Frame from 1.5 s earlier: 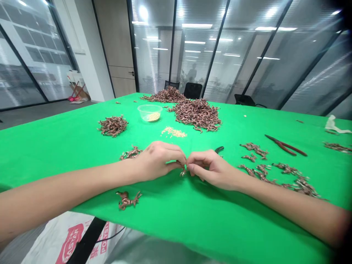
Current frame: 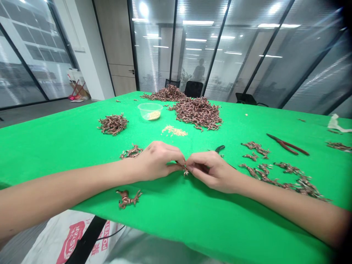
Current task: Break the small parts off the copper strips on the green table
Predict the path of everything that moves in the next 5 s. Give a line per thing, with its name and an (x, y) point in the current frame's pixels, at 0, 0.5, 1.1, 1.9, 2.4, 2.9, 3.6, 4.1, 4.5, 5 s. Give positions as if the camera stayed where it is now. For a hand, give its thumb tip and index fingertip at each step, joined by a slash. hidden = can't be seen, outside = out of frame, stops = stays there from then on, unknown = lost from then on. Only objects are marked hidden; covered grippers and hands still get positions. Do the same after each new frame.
small branched copper strip: (185, 169) (187, 171) (186, 168) (185, 168) (186, 166) (177, 151) (174, 151) (175, 152) stops
left hand: (183, 168)/(183, 168) (185, 170)/(185, 170) (184, 168)/(184, 168) (183, 167)/(184, 168) (181, 165)/(185, 167) (183, 159)/(185, 156) (176, 154)/(179, 153) (175, 154)/(179, 155) stops
right hand: (189, 170)/(188, 175) (187, 169)/(191, 177) (189, 166)/(189, 174) (187, 169)/(189, 174) (189, 167)/(189, 171) (193, 167)/(193, 171) (181, 221)/(185, 184) (191, 179)/(190, 184) (188, 199)/(188, 195) (191, 194)/(190, 180)

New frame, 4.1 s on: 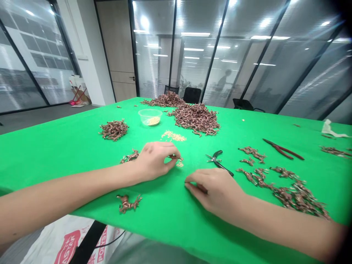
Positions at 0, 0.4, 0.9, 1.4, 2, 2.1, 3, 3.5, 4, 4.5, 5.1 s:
small branched copper strip: (174, 157) (174, 157) (174, 158) (174, 159) (176, 161) (177, 160) (176, 155) (185, 159) (188, 159) (190, 160) (191, 162)
left hand: (174, 159)/(178, 160) (174, 160)/(177, 160) (174, 161)/(177, 161) (175, 162)/(178, 162) (177, 164)/(181, 163) (179, 165)/(182, 163) (185, 162)/(184, 160) (190, 167)/(189, 162) (191, 162)/(188, 159) (194, 171)/(192, 160) (196, 175)/(191, 165)
right hand: (190, 183)/(189, 188) (187, 203)/(187, 199) (190, 198)/(189, 185) (181, 245)/(179, 215) (190, 239)/(189, 254) (190, 236)/(190, 254) (189, 165)/(191, 172) (193, 160)/(193, 166) (191, 162)/(191, 164) (193, 160)/(192, 164) (195, 160)/(195, 164)

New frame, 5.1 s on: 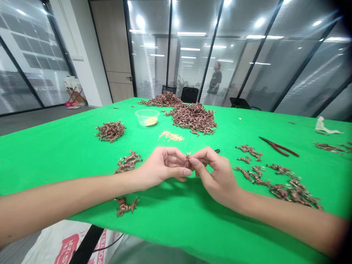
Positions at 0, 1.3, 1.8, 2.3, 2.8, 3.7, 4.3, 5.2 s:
small branched copper strip: (188, 162) (186, 164) (185, 164) (183, 162) (182, 162) (182, 167) (181, 162) (182, 164)
left hand: (193, 175)/(188, 165) (192, 178)/(185, 168) (193, 177)/(186, 168) (192, 175)/(183, 166) (190, 174)/(183, 167) (183, 175)/(184, 172) (185, 173)/(183, 164) (187, 177)/(184, 168)
right hand: (192, 160)/(192, 164) (189, 164)/(191, 170) (185, 163)/(188, 165) (184, 165)/(186, 165) (186, 163)/(187, 168) (181, 169)/(193, 180) (187, 163)/(187, 165) (190, 165)/(188, 167)

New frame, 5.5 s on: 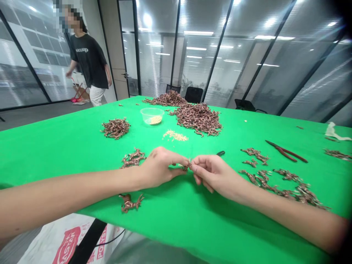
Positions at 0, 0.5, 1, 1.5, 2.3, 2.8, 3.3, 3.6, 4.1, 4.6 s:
small branched copper strip: (186, 166) (186, 161) (188, 162) (186, 165) (187, 163) (187, 167) (185, 161) (185, 162) (187, 163) (191, 172)
left hand: (186, 174)/(190, 168) (191, 173)/(189, 165) (193, 178)/(188, 167) (187, 174)/(189, 168) (194, 176)/(189, 168) (186, 175)/(189, 168) (190, 173)/(187, 165) (191, 174)/(187, 167) (194, 176)/(189, 169) (189, 180)/(192, 178)
right hand: (187, 168)/(193, 175) (189, 161)/(192, 169) (196, 165)/(192, 165) (191, 167)/(193, 173) (195, 166)/(192, 166) (187, 168)/(195, 177) (190, 163)/(191, 166) (192, 165)/(190, 165) (194, 165)/(191, 166) (190, 174)/(201, 188)

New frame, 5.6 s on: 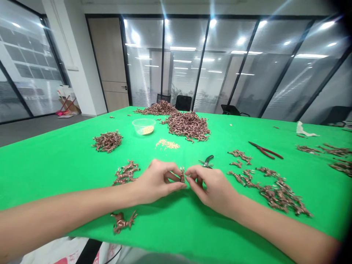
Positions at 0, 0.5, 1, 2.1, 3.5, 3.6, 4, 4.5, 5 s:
left hand: (186, 189)/(183, 182) (187, 189)/(182, 185) (180, 186)/(182, 181) (183, 187)/(183, 183) (181, 185)/(179, 180) (181, 185)/(180, 181) stops
right hand: (189, 179)/(186, 179) (188, 178)/(186, 181) (185, 175)/(188, 181) (190, 177)/(187, 177) (190, 178)/(186, 177) (189, 178)/(185, 178) (189, 178)/(185, 180) (181, 180)/(188, 186) (191, 178)/(189, 177)

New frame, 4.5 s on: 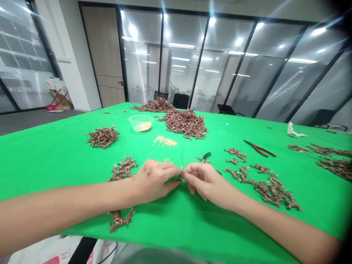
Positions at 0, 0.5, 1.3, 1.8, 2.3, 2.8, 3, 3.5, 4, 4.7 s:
right hand: (180, 177)/(186, 183) (190, 175)/(188, 174) (188, 174)/(186, 175) (181, 178)/(186, 181) (189, 172)/(188, 171) (189, 175)/(185, 175) (189, 175)/(186, 176) (186, 176)/(186, 179) (182, 178)/(186, 181) (188, 176)/(187, 177)

